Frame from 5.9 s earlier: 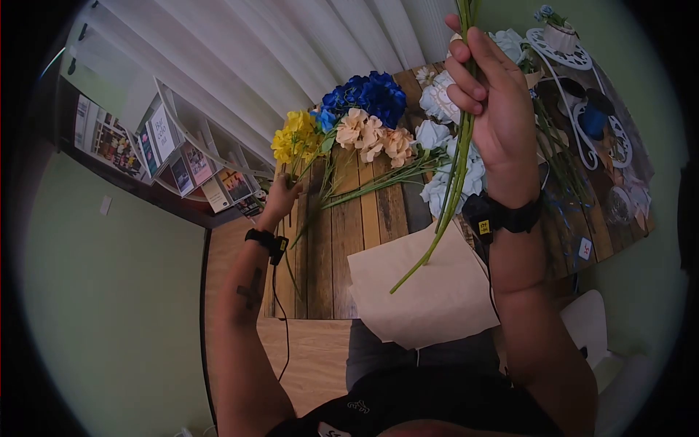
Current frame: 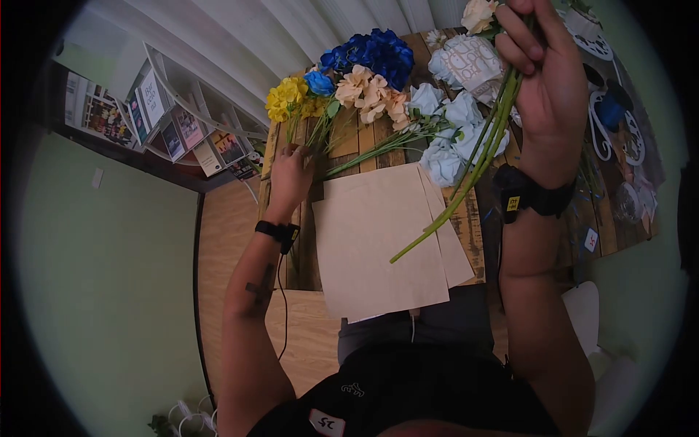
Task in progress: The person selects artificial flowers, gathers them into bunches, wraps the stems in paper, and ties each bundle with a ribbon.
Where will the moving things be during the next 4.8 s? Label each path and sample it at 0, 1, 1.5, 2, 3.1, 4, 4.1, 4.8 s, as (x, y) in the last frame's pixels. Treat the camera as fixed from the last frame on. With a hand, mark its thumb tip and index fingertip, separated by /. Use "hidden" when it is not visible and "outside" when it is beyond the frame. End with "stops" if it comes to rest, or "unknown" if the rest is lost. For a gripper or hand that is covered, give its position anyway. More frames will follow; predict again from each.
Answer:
green hydrangea and blue rose bunch: hidden hidden hidden (514, 63) outside (499, 64) (496, 64) (501, 49)
dark blue hydrangea stem: (371, 57) (371, 57) (371, 57) (371, 57) (371, 57) (371, 57) (371, 57) outside
blue rose spray: (318, 83) (318, 83) (309, 84) (315, 78) outside (325, 48) (305, 63) (305, 63)
left hand: (312, 161)/(307, 153) (288, 151)/(283, 144) (286, 154)/(284, 156) (281, 151)/(280, 161) (251, 98)/(255, 98) (308, 161)/(306, 150) (311, 166)/(309, 155) (276, 139)/(282, 134)

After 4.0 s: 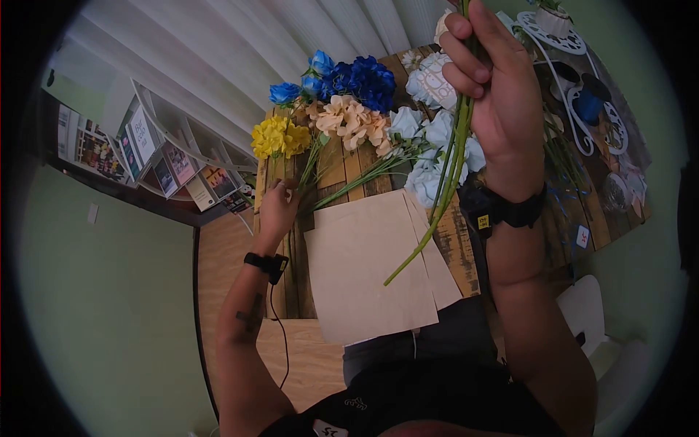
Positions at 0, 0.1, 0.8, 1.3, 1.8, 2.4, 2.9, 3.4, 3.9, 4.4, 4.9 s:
green hydrangea and blue rose bunch: (466, 87) (463, 88) (467, 73) (470, 17) outside hidden hidden (578, 189) (451, 95) (380, 76) (488, 126)
dark blue hydrangea stem: (360, 82) (360, 82) (333, 32) (205, 12) (87, 77) hidden (91, 273) (231, 218) (203, 187) (248, 125) (272, 128)
blue rose spray: (305, 81) (287, 98) (287, 98) (287, 98) (287, 98) (287, 98) hidden hidden hidden hidden hidden
left hand: (297, 193)/(295, 182) (301, 198)/(298, 187) (265, 174)/(270, 170) (265, 170)/(277, 166) (223, 222)/(236, 212) (244, 363)/(251, 344) (351, 401)/(357, 387) (381, 362)/(388, 345) (363, 325)/(375, 317) (368, 300)/(370, 274) (351, 313)/(363, 301)
right hand: (479, 10)/outside (476, 11)/outside (482, 11)/outside (487, 10)/outside outside outside outside/(374, 413) (394, 355)/(363, 341) (363, 309)/(333, 275) (336, 268)/(328, 259) (359, 302)/(326, 312)

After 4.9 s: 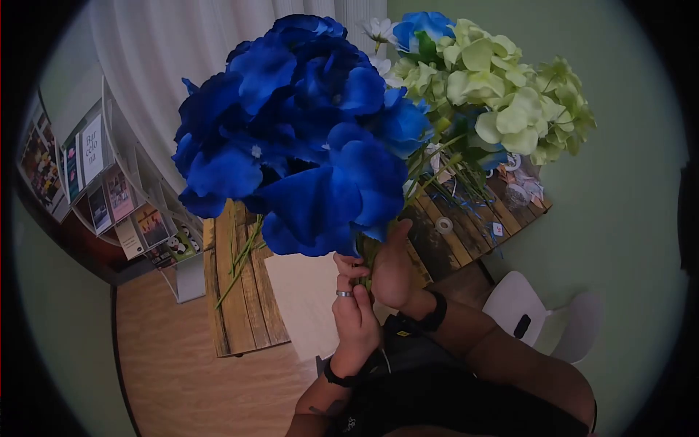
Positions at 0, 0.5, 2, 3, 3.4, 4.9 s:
green hydrangea and blue rose bunch: (459, 115) (495, 102) (439, 160) (431, 156) (474, 110) (332, 160)
dark blue hydrangea stem: (295, 137) (332, 121) (271, 179) (256, 226) (332, 183) hidden
left hand: (358, 284)/(364, 274) (390, 313)/(389, 297) (381, 323)/(379, 312) (394, 326)/(396, 323) (412, 340)/(413, 337) (386, 329)/(393, 320)
right hand: (401, 219)/(359, 261) (403, 227)/(369, 258) (392, 278)/(372, 305) (404, 286)/(386, 324) (421, 286)/(423, 329) (391, 298)/(376, 311)

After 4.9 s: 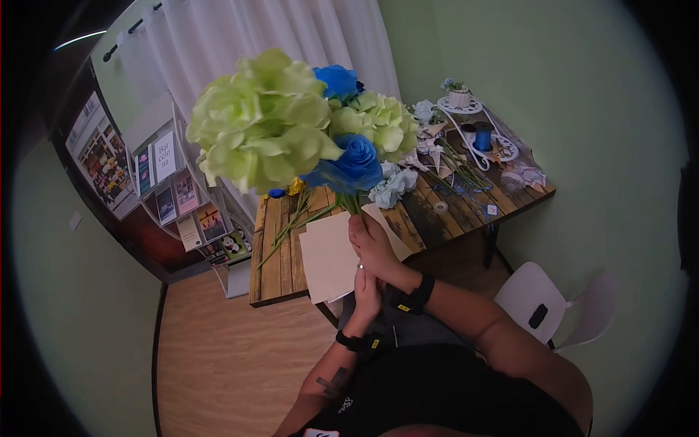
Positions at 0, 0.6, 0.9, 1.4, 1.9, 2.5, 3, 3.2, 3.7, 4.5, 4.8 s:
green hydrangea and blue rose bunch: (322, 142) (313, 147) (319, 144) (361, 111) (420, 119) (372, 183) (379, 125) (388, 111) (338, 111) (262, 165) (273, 159)
dark blue hydrangea stem: hidden (297, 131) (291, 137) (281, 147) (322, 140) (361, 140) (308, 130) (320, 145) (260, 166) (266, 207) (271, 195)
left hand: (370, 265)/(377, 261) (372, 265)/(381, 272) (378, 261)/(386, 269) (377, 260)/(374, 249) (382, 260)/(377, 244) (380, 252)/(378, 245) (375, 244)/(379, 247) (377, 246)/(384, 248) (328, 227)/(327, 210) (308, 199)/(320, 205) (311, 189)/(325, 195)
right hand: (354, 216)/(351, 233) (356, 215)/(355, 232) (362, 207)/(363, 232) (366, 202)/(343, 219) (349, 216)/(362, 230) (347, 206)/(357, 212) (354, 187)/(342, 197) (369, 186)/(343, 214) (348, 202)/(346, 222) (329, 236)/(326, 240) (331, 213)/(328, 214)

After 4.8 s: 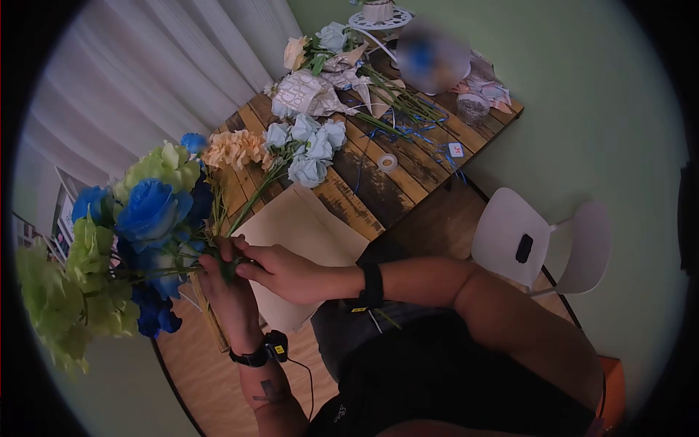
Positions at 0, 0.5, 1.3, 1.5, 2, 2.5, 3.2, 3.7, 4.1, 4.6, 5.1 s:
green hydrangea and blue rose bunch: (131, 240) (184, 121) (221, 128) (226, 129) (242, 128) (247, 138) (207, 83) (190, 49) (177, 45) (176, 50) (176, 94)
dark blue hydrangea stem: (156, 295) (166, 197) (179, 182) (180, 187) (189, 180) (190, 188) (165, 165) (125, 169) (121, 191) (127, 191) (143, 220)
brown paper sheet: (291, 240) (291, 240) (291, 240) (292, 262) (279, 256) (273, 262) (191, 241) (136, 271) (135, 313) (205, 254) (240, 279)
left hand: (196, 257)/(221, 247) (231, 266)/(220, 256) (234, 256)/(225, 250) (231, 255)/(224, 253) (214, 250)/(212, 250) (224, 263)/(223, 258) (149, 251)/(153, 243) (99, 273)/(98, 240) (81, 318)/(67, 281) (138, 243)/(129, 224) (180, 261)/(191, 231)
right hand: (241, 266)/(239, 260) (266, 190)/(277, 208) (282, 182)/(288, 202) (286, 184)/(288, 205) (300, 184)/(303, 205) (294, 194)/(294, 215) (273, 195)/(274, 220) (236, 220)/(235, 244) (229, 241)/(232, 265) (227, 225)/(232, 257) (229, 240)/(237, 268)

